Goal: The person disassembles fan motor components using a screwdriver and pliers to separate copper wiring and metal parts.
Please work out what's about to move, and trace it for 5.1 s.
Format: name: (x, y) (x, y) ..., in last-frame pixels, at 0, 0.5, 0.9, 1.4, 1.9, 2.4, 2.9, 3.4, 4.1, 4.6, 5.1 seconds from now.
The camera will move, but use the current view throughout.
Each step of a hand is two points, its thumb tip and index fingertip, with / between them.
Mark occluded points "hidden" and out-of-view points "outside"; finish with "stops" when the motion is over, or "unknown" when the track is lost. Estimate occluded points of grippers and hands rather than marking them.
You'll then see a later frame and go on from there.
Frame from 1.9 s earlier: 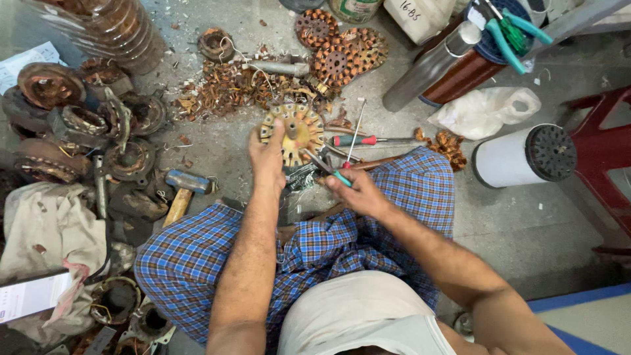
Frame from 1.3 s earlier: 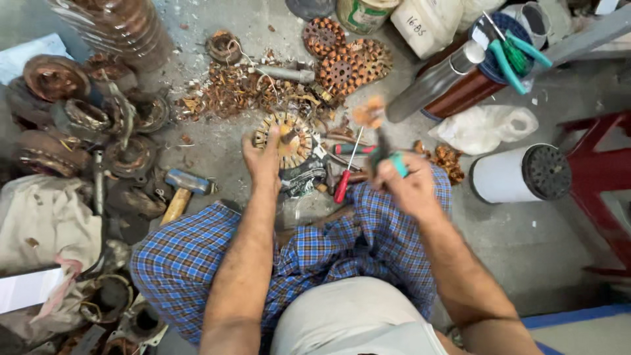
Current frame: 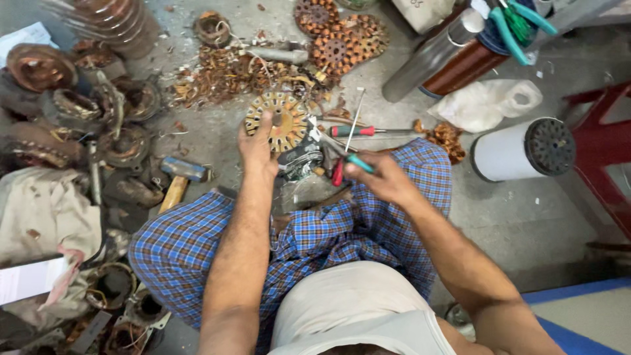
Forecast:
round slotted motor stator with shaft: (276, 121) (285, 119) (280, 118) (291, 119) (273, 126) (272, 120) (276, 122) (287, 114) (292, 116) stops
teal-handled pliers: (348, 156) (328, 151) (317, 158) (317, 171) (326, 184) (484, 142) (406, 148) (340, 148) (331, 156) (327, 167) (327, 164)
small copper wire coil: hidden hidden hidden hidden (292, 164) (470, 121) hidden hidden hidden hidden hidden
left hand: (268, 114)/(259, 109) (278, 112)/(262, 107) (273, 111)/(265, 106) (279, 111)/(268, 105) (268, 116)/(255, 113) (268, 115)/(263, 114) (269, 113)/(255, 110) (281, 108)/(263, 100) (286, 109)/(272, 101) stops
right hand: (347, 170)/(347, 169) (322, 161)/(332, 171) (315, 158)/(315, 175) (324, 163)/(327, 198) (324, 197)/(325, 196) (484, 152)/(488, 151) (402, 160)/(403, 160) (340, 162)/(347, 170) (330, 157)/(330, 174) (339, 159)/(336, 189) (333, 161)/(329, 177)

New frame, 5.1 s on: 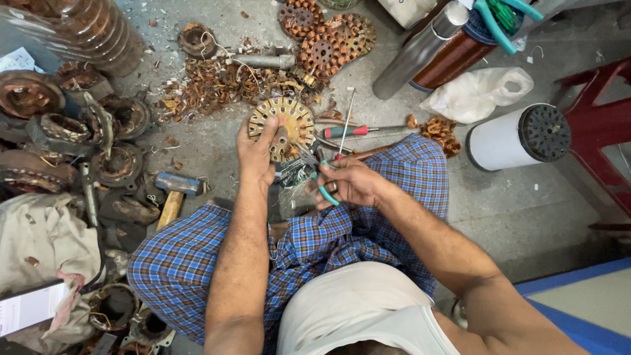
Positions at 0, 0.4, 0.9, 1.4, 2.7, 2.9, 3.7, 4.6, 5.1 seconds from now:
round slotted motor stator with shaft: (281, 128) (287, 135) (273, 130) (271, 133) (281, 130) (278, 131) (265, 129) (279, 130) (282, 134)
teal-handled pliers: (318, 170) (311, 185) (456, 147) (415, 140) (316, 185) (316, 183) (472, 150) (332, 160) (333, 161)
small copper wire coil: hidden (287, 178) (434, 130) hidden hidden hidden hidden hidden hidden
small copper wire coil: hidden hidden hidden hidden (293, 156) (286, 172) hidden hidden hidden
left hand: (273, 121)/(264, 111) (289, 128)/(267, 117) (265, 127)/(251, 124) (261, 122)/(249, 118) (268, 125)/(252, 114) (266, 121)/(250, 117) (255, 126)/(250, 121) (269, 121)/(257, 114) (275, 123)/(261, 115)
right hand: (325, 166)/(321, 182) (313, 196)/(317, 178) (461, 162)/(467, 154) (408, 155)/(415, 149) (323, 171)/(322, 199) (313, 190)/(320, 190) (474, 164)/(484, 161) (331, 172)/(337, 176) (332, 173)/(342, 180)

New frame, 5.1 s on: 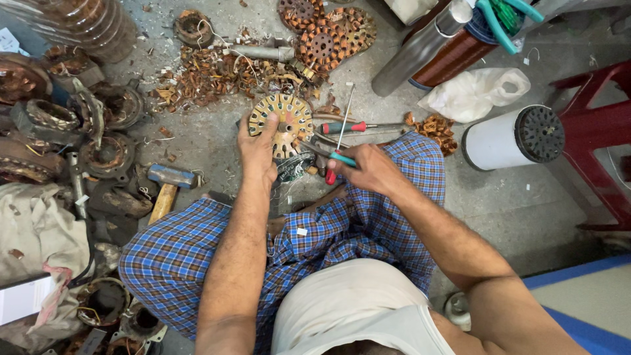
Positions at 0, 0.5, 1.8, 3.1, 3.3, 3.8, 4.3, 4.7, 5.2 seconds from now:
round slotted motor stator with shaft: (281, 125) (280, 122) (282, 123) (272, 124) (274, 123) (280, 122) (278, 121) (250, 126) (252, 125)
teal-handled pliers: (331, 154) (319, 154) (319, 160) (349, 155) (326, 151) (319, 164) (335, 164) (457, 148) (455, 171)
small copper wire coil: hidden hidden hidden hidden hidden (295, 138) (324, 132) (440, 135) hidden
left hand: (274, 114)/(259, 105) (274, 115)/(259, 107) (275, 107)/(265, 100) (265, 116)/(252, 111) (266, 114)/(255, 110) (273, 116)/(261, 105) (267, 118)/(254, 113) (225, 119)/(225, 125) (236, 116)/(220, 132)
right hand: (331, 166)/(340, 173) (319, 162)/(324, 175) (319, 172)/(326, 177) (348, 171)/(347, 166) (327, 165)/(334, 170) (323, 150)/(323, 174) (342, 165)/(340, 179) (461, 164)/(463, 153) (450, 184)/(456, 175)

